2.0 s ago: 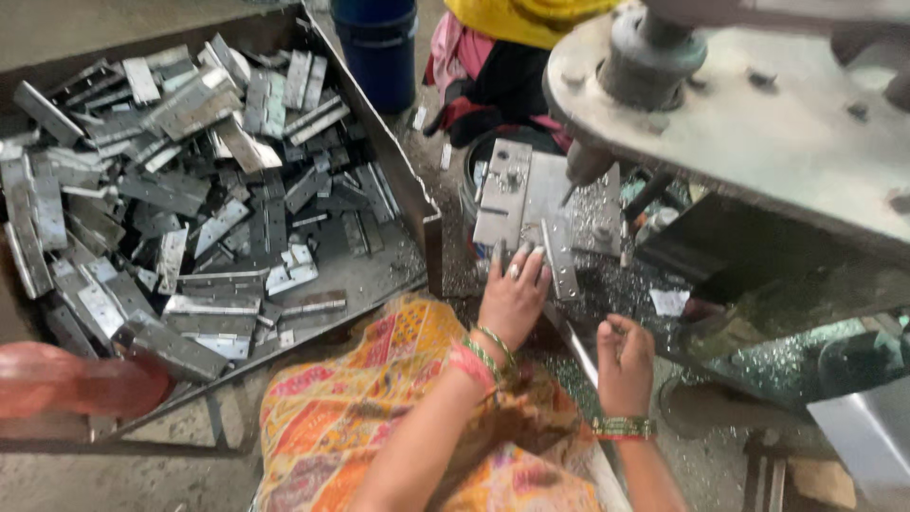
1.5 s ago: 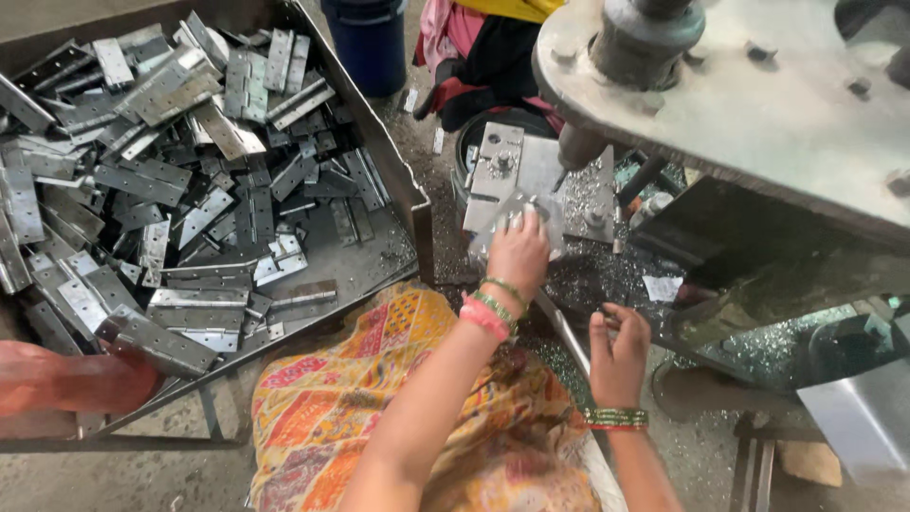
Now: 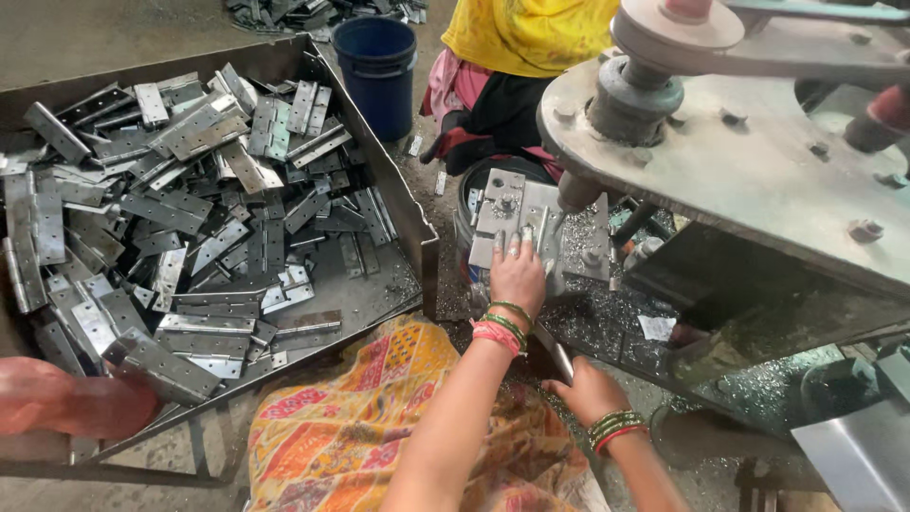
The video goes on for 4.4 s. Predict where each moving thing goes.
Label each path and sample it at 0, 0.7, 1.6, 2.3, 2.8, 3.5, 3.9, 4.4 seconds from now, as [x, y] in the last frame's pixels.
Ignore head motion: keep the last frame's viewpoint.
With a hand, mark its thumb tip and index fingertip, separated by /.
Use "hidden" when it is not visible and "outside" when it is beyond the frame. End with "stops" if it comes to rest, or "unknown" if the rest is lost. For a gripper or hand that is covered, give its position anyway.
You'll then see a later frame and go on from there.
steel hinge with holes: [540, 236] [543, 223] [540, 202] [540, 202] [540, 202] [540, 202] [540, 202] hidden
steel hinge with holes: [218, 303] [218, 303] [218, 303] [257, 303] [516, 259] [547, 251] [540, 236] [543, 219]
metal drill press lever: [556, 354] [548, 385] [580, 365] [601, 382] [560, 358] [554, 380] [559, 366] [562, 360]
left hand: [536, 265]/[530, 257] [541, 268]/[536, 262] [469, 296]/[463, 278] [238, 299]/[243, 295] [522, 288]/[524, 266] [543, 290]/[533, 273] [536, 268]/[532, 259] [540, 263]/[538, 258]
right hand: [547, 390]/[576, 382] [539, 409]/[561, 406] [583, 366]/[605, 354] [606, 359]/[627, 348] [571, 358]/[590, 347] [547, 417]/[569, 410] [552, 401]/[580, 394] [552, 396]/[581, 390]

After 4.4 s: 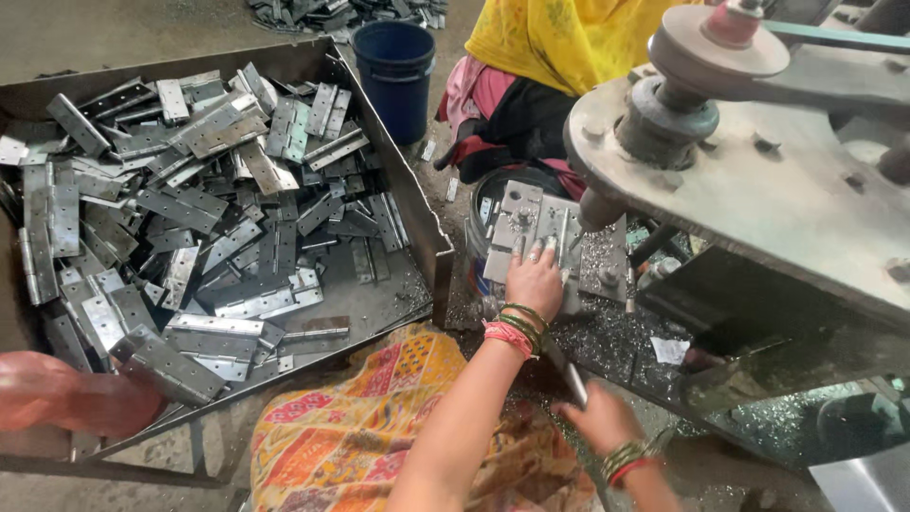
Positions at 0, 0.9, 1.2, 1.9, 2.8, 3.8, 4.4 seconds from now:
steel hinge with holes: [559, 233] [551, 235] [553, 302] [515, 240] [555, 286] [551, 265] [552, 247]
metal drill press lever: [570, 375] [564, 382] [574, 378] [571, 375] [566, 368] [553, 388] [561, 377]
left hand: [554, 277]/[551, 272] [551, 275]/[545, 275] [544, 334]/[549, 317] [545, 301]/[520, 268] [552, 317]/[541, 305] [544, 306]/[541, 304] [549, 283]/[545, 275]
right hand: [559, 411]/[588, 406] [560, 402]/[584, 405] [584, 367]/[613, 358] [585, 370]/[611, 358] [574, 374]/[598, 362] [546, 422]/[568, 422] [555, 405]/[581, 401]

